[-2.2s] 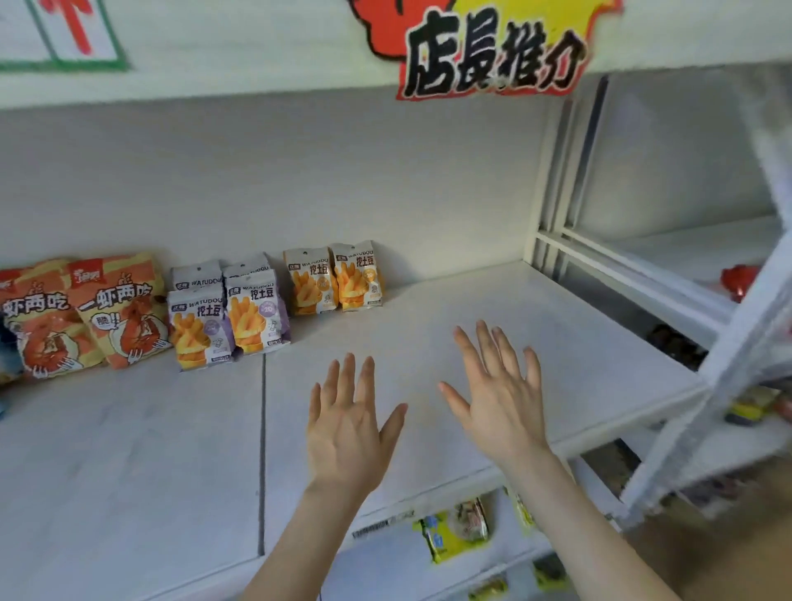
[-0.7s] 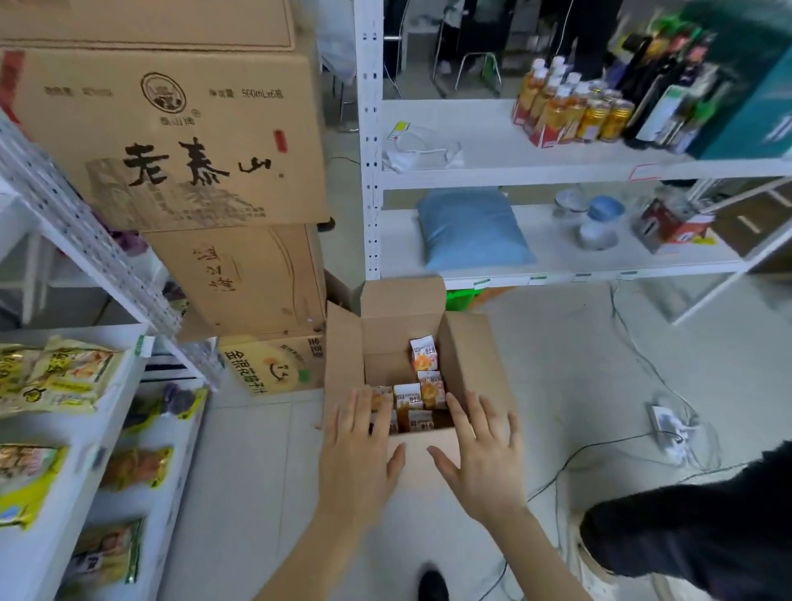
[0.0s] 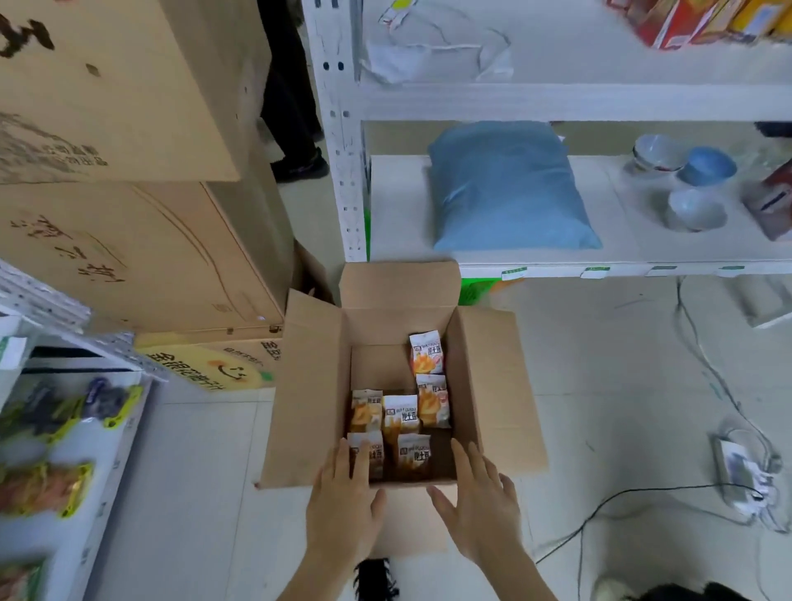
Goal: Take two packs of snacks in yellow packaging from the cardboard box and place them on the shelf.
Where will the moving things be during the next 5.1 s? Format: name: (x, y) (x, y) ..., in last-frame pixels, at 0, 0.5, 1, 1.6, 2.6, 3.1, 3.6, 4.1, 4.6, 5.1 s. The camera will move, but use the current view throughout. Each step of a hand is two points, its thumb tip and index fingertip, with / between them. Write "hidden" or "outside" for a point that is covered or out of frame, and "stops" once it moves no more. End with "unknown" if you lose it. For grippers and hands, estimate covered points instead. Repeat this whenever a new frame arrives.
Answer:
yellow and white potato snack pack: (366, 410) (366, 410) (366, 410) (367, 405) (377, 389) (292, 500) outside hidden hidden hidden
yellow and white potato snack pack: (401, 415) (401, 415) (401, 415) (401, 409) (429, 384) (392, 471) outside hidden hidden hidden
left hand: (390, 482)/(368, 433) (387, 421)/(372, 397) (375, 413)/(351, 398) (370, 410)/(354, 404) (379, 397)/(360, 381) (305, 507)/(257, 485) outside unknown
right hand: (431, 482)/(454, 449) (413, 419)/(431, 398) (402, 418)/(418, 401) (400, 412)/(407, 406) (429, 386)/(435, 380) (396, 458)/(405, 449) outside unknown

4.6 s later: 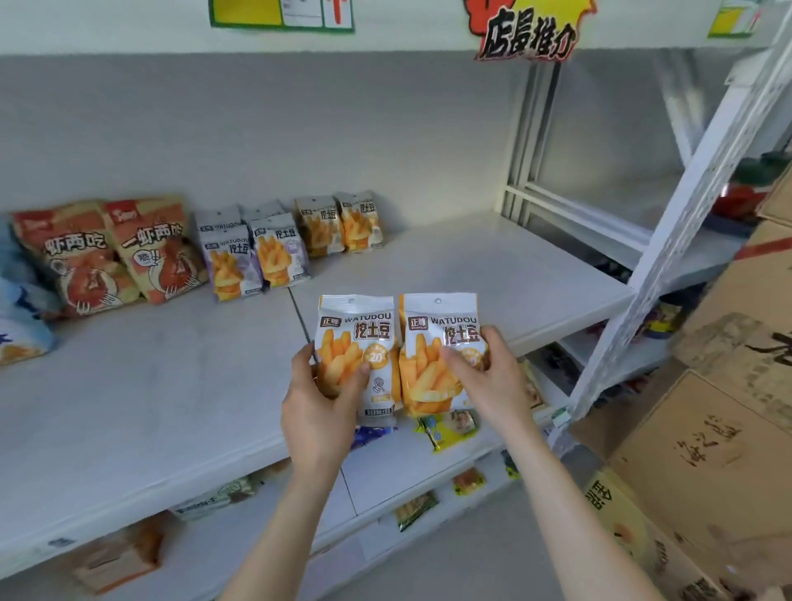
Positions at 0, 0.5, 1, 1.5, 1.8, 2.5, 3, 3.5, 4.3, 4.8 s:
yellow and white potato snack pack: (356, 357) (366, 264) (343, 242) (335, 244) (334, 241) (335, 243) stops
yellow and white potato snack pack: (441, 353) (420, 258) (385, 234) (372, 237) stops
left hand: (364, 362)/(319, 340) (372, 268)/(338, 259) (348, 245)/(324, 243) (342, 245)/(314, 243) (342, 242)/(313, 243) (342, 267)/(316, 238) (341, 268)/(309, 238) (356, 282)/(324, 261) (446, 330)/(412, 308) (583, 508)/(553, 456)
right hand: (442, 347)/(455, 339) (421, 252)/(432, 243) (386, 229)/(395, 219) (374, 228)/(383, 219) (370, 226)/(380, 218) (373, 258)/(386, 224) (373, 260)/(390, 225) (389, 262)/(402, 231) (485, 340)/(503, 309) (629, 531)/(676, 502)

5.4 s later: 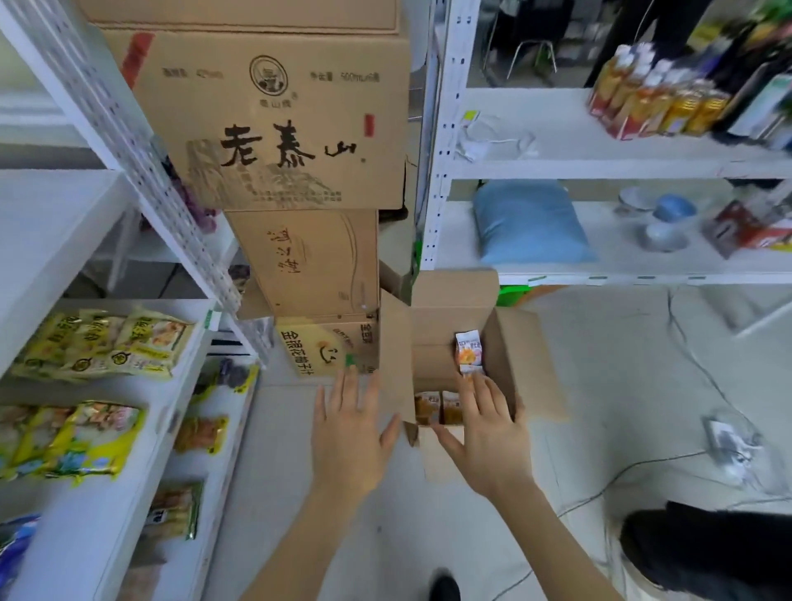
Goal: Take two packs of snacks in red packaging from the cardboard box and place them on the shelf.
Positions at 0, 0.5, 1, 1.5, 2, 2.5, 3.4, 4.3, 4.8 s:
red and white potato snack pack: (427, 408) (427, 408) (427, 408) (427, 408) (428, 413) (435, 404) (452, 319) (302, 390) outside
red and white potato snack pack: (452, 408) (452, 408) (452, 408) (452, 408) (455, 413) (464, 406) (493, 320) (375, 346) (68, 522)
left hand: (395, 413)/(371, 386) (462, 388)/(445, 365) (451, 390)/(438, 376) (442, 404)/(424, 392) (434, 418)/(417, 412) (439, 408)/(423, 403) (455, 326)/(441, 314) (316, 404)/(266, 388) outside
right hand: (436, 419)/(461, 388) (496, 385)/(509, 386) (469, 394)/(484, 378) (458, 407)/(471, 397) (455, 413)/(463, 407) (462, 403)/(472, 399) (494, 322)/(506, 315) (380, 355)/(384, 325) (62, 553)/(78, 478)

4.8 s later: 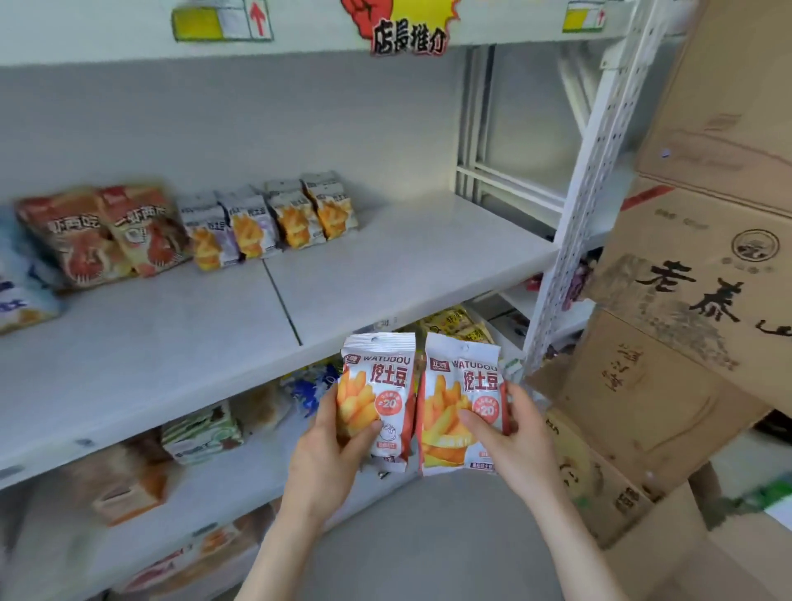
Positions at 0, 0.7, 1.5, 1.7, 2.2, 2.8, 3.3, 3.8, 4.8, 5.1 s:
red and white potato snack pack: (376, 399) (358, 294) (379, 205) (379, 200) (369, 194) (357, 195) stops
red and white potato snack pack: (462, 405) (427, 286) (421, 202) (416, 195) (400, 189) (387, 190) stops
left hand: (381, 423)/(349, 384) (366, 306)/(331, 285) (388, 210)/(357, 199) (388, 205)/(361, 198) (379, 200)/(355, 195) (367, 200)/(343, 193) (371, 202)/(344, 190) (373, 206)/(347, 188) (398, 220)/(373, 208) (415, 231)/(393, 214)
right hand: (459, 415)/(480, 392) (428, 288)/(442, 273) (423, 199)/(432, 190) (419, 193)/(428, 182) (403, 188)/(413, 179) (391, 189)/(397, 185) (387, 196)/(398, 181) (387, 204)/(402, 175) (416, 209)/(425, 189) (433, 223)/(442, 201)

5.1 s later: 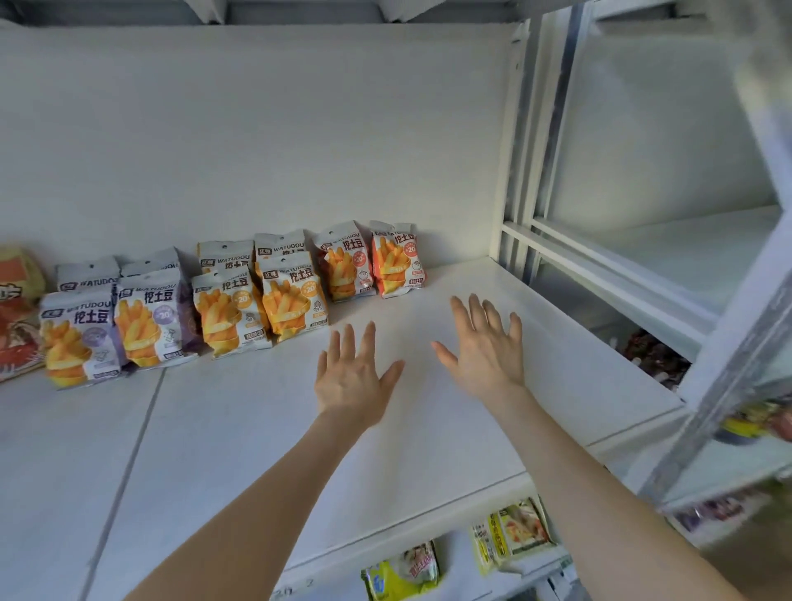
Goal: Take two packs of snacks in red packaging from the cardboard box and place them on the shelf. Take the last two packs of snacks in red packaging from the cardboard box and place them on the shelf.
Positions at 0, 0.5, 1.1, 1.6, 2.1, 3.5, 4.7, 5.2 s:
left hand: (399, 355)/(367, 317) (439, 523)/(395, 446) outside unknown
right hand: (437, 339)/(459, 297) (506, 534)/(550, 468) unknown

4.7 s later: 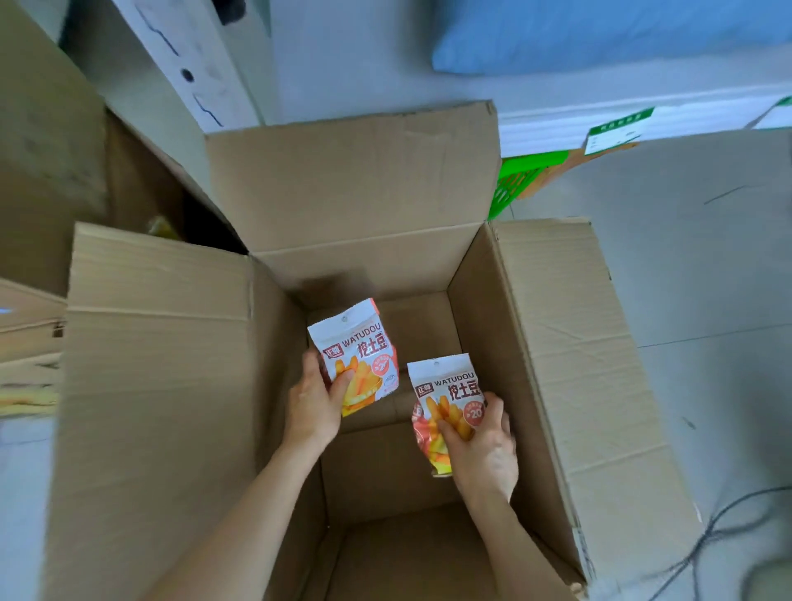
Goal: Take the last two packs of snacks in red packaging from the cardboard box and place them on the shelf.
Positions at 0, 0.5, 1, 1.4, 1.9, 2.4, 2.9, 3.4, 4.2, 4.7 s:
red and white potato snack pack: (355, 356) (293, 432) hidden hidden hidden hidden hidden hidden hidden hidden
red and white potato snack pack: (448, 411) (477, 439) hidden hidden hidden hidden hidden hidden hidden hidden
left hand: (350, 369)/(329, 356) (286, 450)/(263, 418) unknown
right hand: (438, 418)/(484, 396) (453, 452)/(538, 404) unknown

